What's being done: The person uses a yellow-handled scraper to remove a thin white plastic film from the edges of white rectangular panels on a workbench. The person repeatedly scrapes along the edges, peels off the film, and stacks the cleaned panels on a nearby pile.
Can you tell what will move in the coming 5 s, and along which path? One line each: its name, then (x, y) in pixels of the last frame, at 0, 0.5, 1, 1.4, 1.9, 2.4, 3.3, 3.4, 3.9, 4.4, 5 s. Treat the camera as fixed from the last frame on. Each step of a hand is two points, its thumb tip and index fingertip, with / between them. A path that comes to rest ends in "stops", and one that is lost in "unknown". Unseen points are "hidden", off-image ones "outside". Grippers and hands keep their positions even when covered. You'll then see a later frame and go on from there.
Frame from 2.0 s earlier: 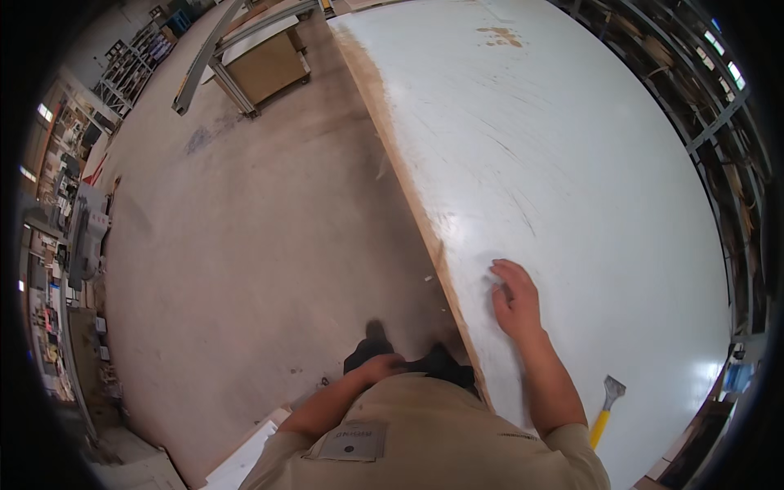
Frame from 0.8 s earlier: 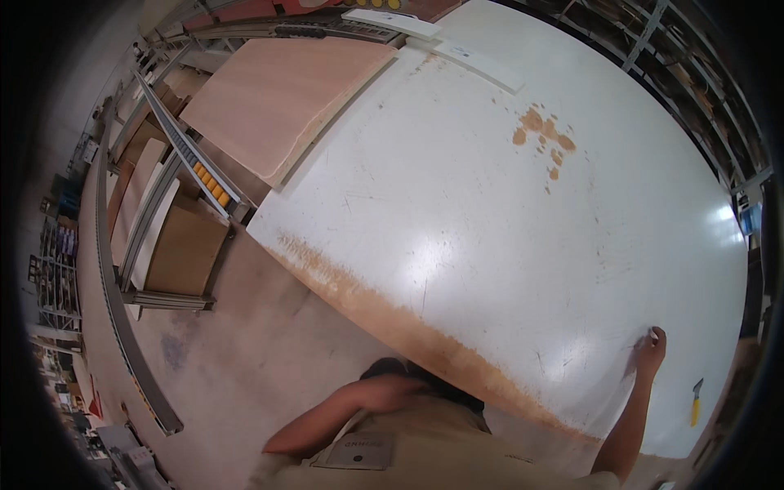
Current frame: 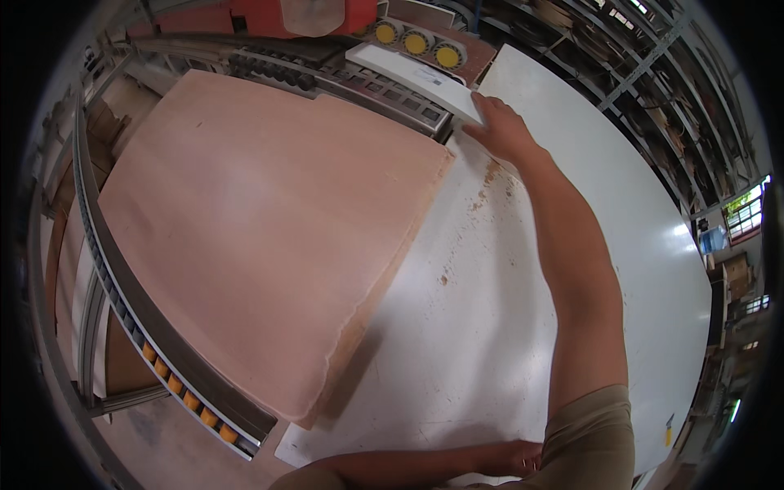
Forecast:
long narrow white panel: hidden hidden (586, 189) (586, 189) (586, 189) (480, 123) (653, 436) (650, 444) (633, 449) (633, 460) (637, 460)
short white panel: (414, 81) (516, 151) (618, 359) (613, 387) (556, 400) (569, 417) stops
short white panel: (549, 207) (536, 199) (596, 386) (602, 398) (559, 404) (568, 425) stops
left hand: (534, 469)/(532, 468) (520, 481)/(532, 470) (497, 463)/(519, 452) (516, 427)/(521, 414) (496, 417)/(498, 420) (493, 440)/(492, 440) (568, 488)/(568, 488) (574, 488)/(579, 483) outside (597, 482)/outside outside
right hand: (469, 130)/(475, 91) (546, 211)/(563, 169) (602, 404)/(631, 378) (600, 429)/(628, 404) (577, 438)/(597, 403) (552, 184)/(556, 141) (620, 466)/(610, 463) (618, 461)/(602, 464) (616, 475)/(606, 477) (625, 472)/(611, 459) (619, 474)/(612, 467)

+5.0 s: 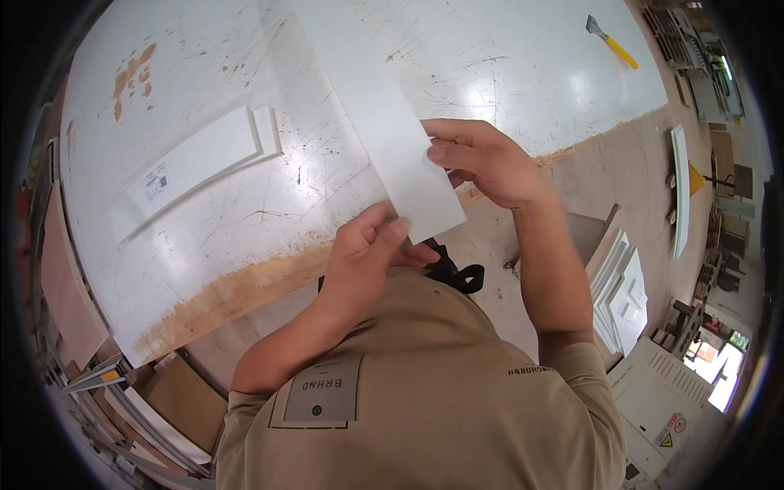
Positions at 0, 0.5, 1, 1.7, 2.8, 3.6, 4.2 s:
yellow-handled scraper: (610, 40) (610, 40) (601, 38) (549, 119) (516, 173) (451, 71) (423, 35)
long narrow white panel: (368, 92) (399, 65) (417, 65) (439, 81) (445, 89) (453, 100) (448, 89)
left hand: (405, 214)/(420, 210) (462, 221)/(466, 207) (494, 195)/(506, 224) (523, 205)/(520, 196) (522, 195)/(520, 198) (542, 228)/(540, 230) (525, 198)/(523, 211)
right hand: (431, 145)/(404, 141) (555, 92)/(551, 67) (621, 54)/(616, 32) (559, 147)/(555, 122) (550, 215)/(532, 175) (497, 102)/(468, 67) (466, 55)/(440, 30)

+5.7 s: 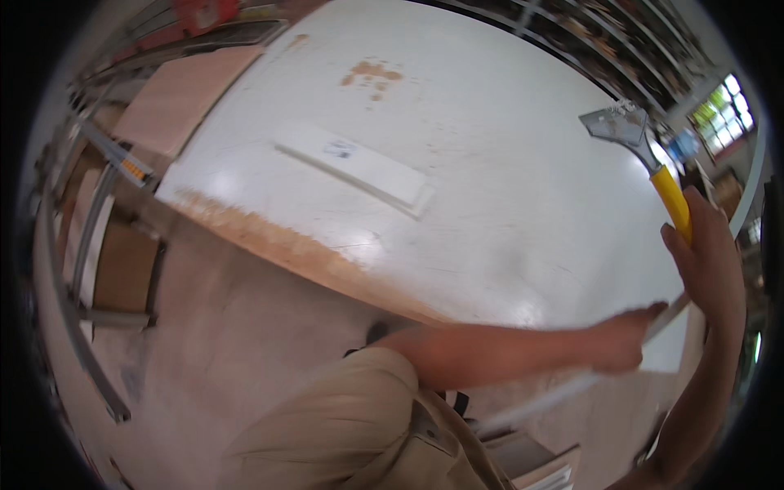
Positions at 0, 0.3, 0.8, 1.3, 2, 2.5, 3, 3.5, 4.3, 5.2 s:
yellow-handled scraper: (654, 169) (728, 274) (574, 369) (543, 347) (523, 383) (559, 261) (574, 219) (592, 189) (569, 351) (550, 342)
long narrow white panel: (671, 312) (666, 329) (538, 367) (519, 336) (533, 324) (512, 320) (535, 307) (540, 306) (532, 334) (526, 346)
left hand: (632, 349)/(657, 310) (620, 328)/(642, 322) (551, 284)/(547, 288) (487, 394)/(485, 391) (495, 405)/(486, 408) (481, 401)/(474, 401) (488, 415)/(479, 416) (484, 423)/(475, 424) (500, 384)/(490, 371) (487, 407)/(480, 407)
right hand: (675, 232)/(687, 197) (722, 330)/(737, 308) (542, 388)/(546, 392) (513, 366)/(522, 365) (513, 422)/(533, 387) (556, 290)/(564, 267) (581, 243)/(579, 236) (588, 209)/(591, 210) (531, 355)/(543, 355) (543, 371)/(560, 346)

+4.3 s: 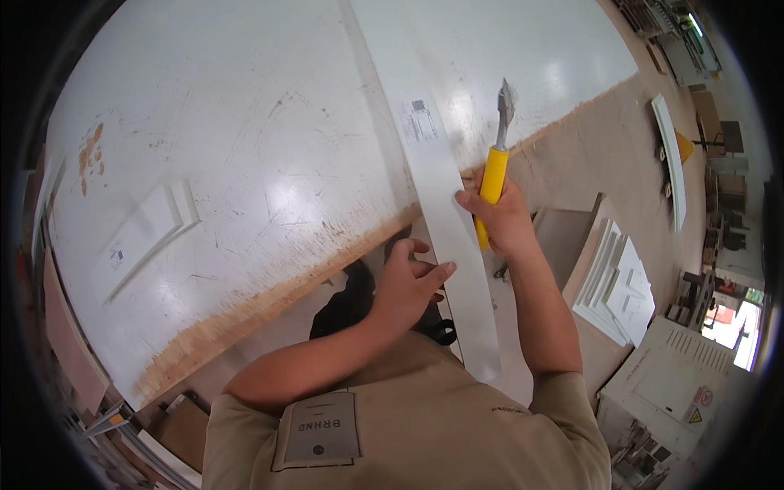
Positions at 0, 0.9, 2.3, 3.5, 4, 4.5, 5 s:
yellow-handled scraper: (499, 152) (462, 168) outside (629, 56) (494, 192) (478, 223) (459, 202)
long narrow white panel: (435, 171) (445, 183) (452, 143) (532, 114) (437, 157) (429, 170) (427, 162)
left hand: (450, 262)/(431, 250) (467, 285)/(461, 285) (481, 323)/(476, 318) (405, 80)/(398, 68) (456, 299)/(451, 282) (475, 298)/(469, 288) (478, 300)/(467, 293)
right hand: (457, 195)/(472, 181) (486, 208)/(481, 161) (397, 2)/outside (623, 93)/(631, 83) (471, 208)/(474, 213) (487, 250)/(499, 222) (476, 237)/(471, 191)

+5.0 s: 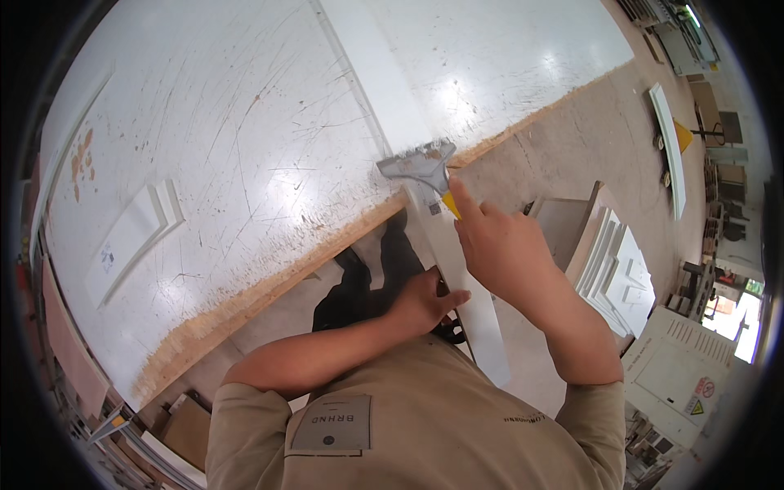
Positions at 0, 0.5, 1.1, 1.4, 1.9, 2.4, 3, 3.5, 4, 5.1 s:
yellow-handled scraper: (445, 192) (374, 39) outside (558, 263) (492, 265) (522, 353) (492, 366) (504, 366) (549, 346) (224, 219)
long narrow white panel: (414, 153) (423, 152) (418, 134) (331, 103) (714, 178) (645, 297) (631, 310) (631, 309) (637, 306) hidden
left hand: (468, 294)/(458, 287) (473, 296)/(464, 286) (475, 305)/(469, 291) (430, 282)/(424, 226) (598, 250)/(595, 213) (625, 291)/(617, 274) (610, 305)/(619, 286) (609, 305)/(617, 293) (611, 298)/(606, 292) (231, 372)/(220, 367)
right hand: (463, 229)/(457, 181) (392, 51)/(390, 37) outside (521, 240)/(527, 236) (488, 287)/(489, 280) (515, 361)/(514, 359) (488, 372)/(483, 373) (498, 372)/(494, 373) (544, 356)/(549, 350) (245, 238)/(244, 218)

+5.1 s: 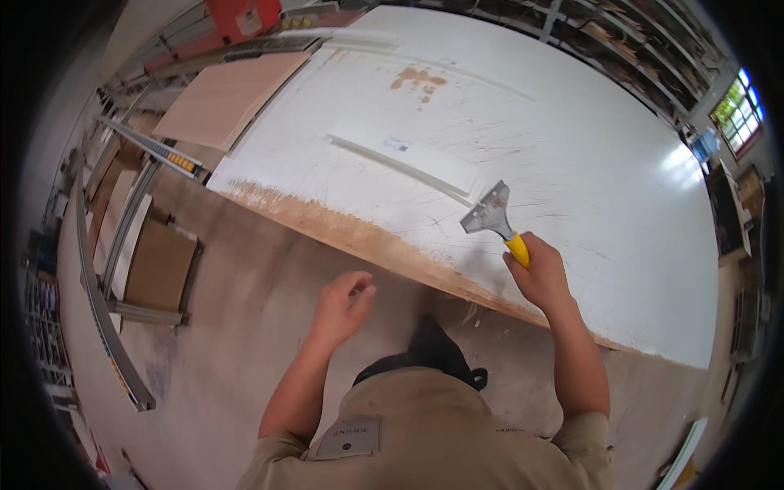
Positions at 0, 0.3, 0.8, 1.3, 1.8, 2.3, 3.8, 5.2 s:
yellow-handled scraper: (510, 238) (451, 172) (412, 179) (357, 197) (318, 235) (326, 260) (300, 152) (327, 247)
short white panel: (404, 158) (404, 158) (368, 166) (302, 195) (303, 201) (306, 200) (272, 214) (312, 200)
left hand: (371, 290)/(368, 278) (331, 236)/(329, 227) (351, 225)/(355, 209) (299, 231)/(314, 239) (310, 262)/(319, 269) (336, 271)/(343, 287) (254, 266)/(260, 261) (330, 265)/(342, 268)
right hand: (507, 257)/(517, 250) (453, 192)/(461, 181) (396, 211)/(403, 200) (333, 224)/(344, 219) (317, 268)/(325, 229) (337, 293)/(327, 253) (315, 155)/(305, 143) (330, 270)/(336, 239)

